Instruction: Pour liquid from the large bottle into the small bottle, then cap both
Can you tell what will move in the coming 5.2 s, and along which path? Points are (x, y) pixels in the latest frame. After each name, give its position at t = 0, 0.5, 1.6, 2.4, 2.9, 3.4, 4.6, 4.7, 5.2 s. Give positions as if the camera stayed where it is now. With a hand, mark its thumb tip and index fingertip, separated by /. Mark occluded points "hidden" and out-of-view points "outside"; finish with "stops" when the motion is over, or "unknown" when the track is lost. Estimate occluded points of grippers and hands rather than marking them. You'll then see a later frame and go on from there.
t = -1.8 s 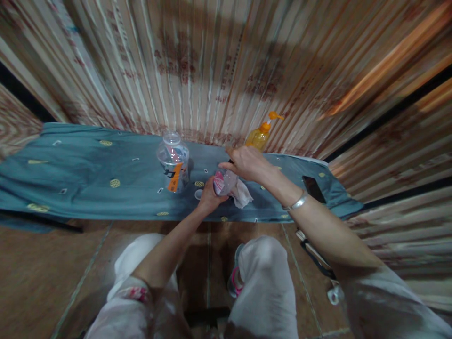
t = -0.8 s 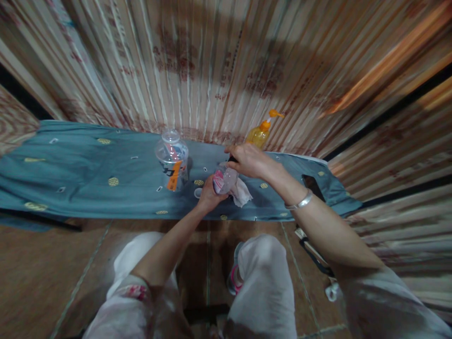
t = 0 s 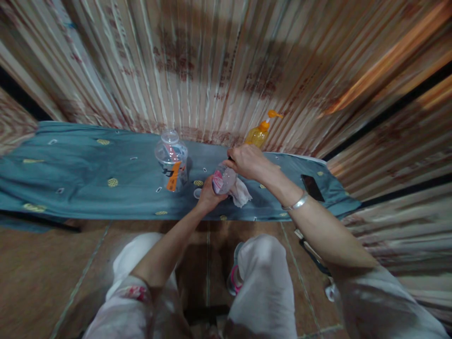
small bottle with pink label: (223, 180) (223, 180) (232, 166) (251, 159) (254, 158) (255, 159) (252, 161) stops
black bottle cap: hidden hidden (248, 142) (271, 138) (268, 142) (267, 143) (263, 143) stops
left hand: (226, 195)/(217, 176) (227, 196)/(217, 176) (233, 186)/(216, 162) (244, 177)/(235, 163) (246, 174)/(240, 161) (248, 176)/(242, 163) (234, 176)/(229, 161) (231, 177)/(226, 162) (210, 187)/(208, 181)
right hand: (225, 162)/(230, 158) (224, 160)/(230, 157) (228, 165)/(240, 151) (242, 173)/(245, 167) (249, 171)/(252, 167) (250, 173)/(255, 164) (251, 175)/(257, 167) (251, 176)/(258, 168) (241, 188)/(244, 180)

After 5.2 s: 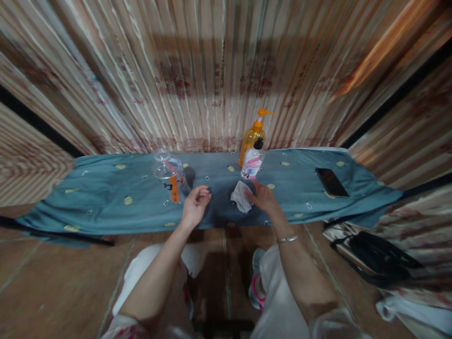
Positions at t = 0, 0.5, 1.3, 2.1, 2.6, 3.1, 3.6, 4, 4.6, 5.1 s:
large clear bottle with orange label: (171, 175) (171, 175) (178, 175) (175, 179) (180, 178) (181, 176) (179, 179) (178, 182) (178, 171) (167, 173)
crumpled white tissue: (242, 196) (239, 193) (213, 184) (159, 168) (192, 164) (193, 181) (176, 180) (173, 169) (195, 179) (187, 178)
left hand: (210, 195)/(208, 189) (174, 193)/(174, 195) (191, 185)/(178, 174) (186, 187)/(178, 170) (185, 190)/(180, 170) (191, 186)/(176, 167) (189, 187)/(177, 168) (191, 190)/(185, 171) (194, 184)/(180, 171) (176, 176)/(172, 174)
right hand: (246, 191)/(249, 183) (234, 205)/(241, 185) (216, 182)/(216, 177) (177, 186)/(171, 177) (198, 164)/(196, 165) (200, 178)/(199, 175) (195, 194)/(181, 180) (188, 176)/(184, 175) (197, 177)/(196, 175) (194, 183)/(191, 174)

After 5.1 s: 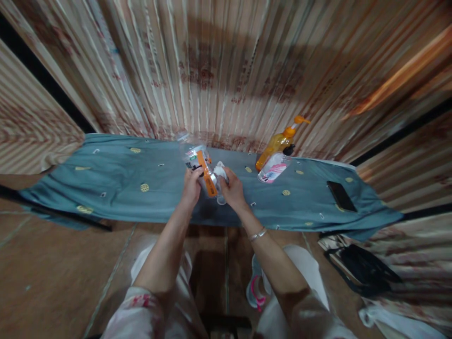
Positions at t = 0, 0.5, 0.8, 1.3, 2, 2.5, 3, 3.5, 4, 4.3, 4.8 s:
large clear bottle with orange label: (199, 165) (191, 162) (192, 166) (191, 163) (203, 167) (209, 168) (218, 169) (222, 172) stops
white bottle cap: (220, 200) (220, 200) (220, 200) (220, 200) (220, 200) (224, 196) (239, 158) (232, 153) (229, 157) stops
crumpled white tissue: (220, 172) (211, 176) (229, 181) (240, 193) (258, 198) stops
left hand: (205, 168)/(197, 166) (200, 165)/(196, 165) (193, 164)/(194, 165) (196, 165)/(192, 165) (215, 180)/(200, 168) (220, 183)/(204, 169) (225, 185)/(210, 167) (226, 186)/(214, 165) stops
right hand: (220, 178)/(216, 169) (215, 193)/(205, 180) (230, 187)/(228, 175) (242, 192)/(237, 184) (231, 200)/(234, 189) (223, 196)/(223, 190) (236, 165)/(233, 146) (234, 163)/(226, 147) (231, 165)/(229, 156) (227, 161)/(236, 153) (227, 161)/(232, 150)

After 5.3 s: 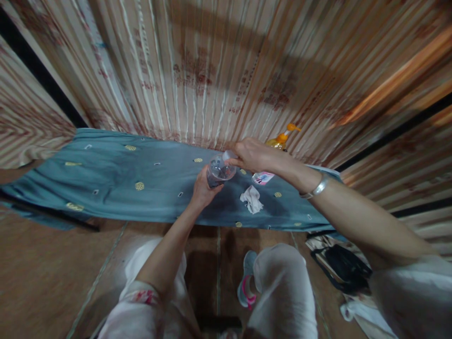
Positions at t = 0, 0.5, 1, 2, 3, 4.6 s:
large clear bottle with orange label: (220, 171) (218, 170) (208, 164) hidden (209, 166) (209, 166)
white bottle cap: (227, 156) (224, 152) (213, 143) hidden (210, 143) (210, 143)
left hand: (222, 186)/(212, 165) (221, 184)/(209, 163) (214, 178)/(201, 160) unknown
right hand: (227, 162)/(229, 154) (221, 157)/(228, 152) (209, 148)/(216, 142) (223, 156)/(222, 149) (286, 207)/(265, 199) (328, 211)/(331, 215)

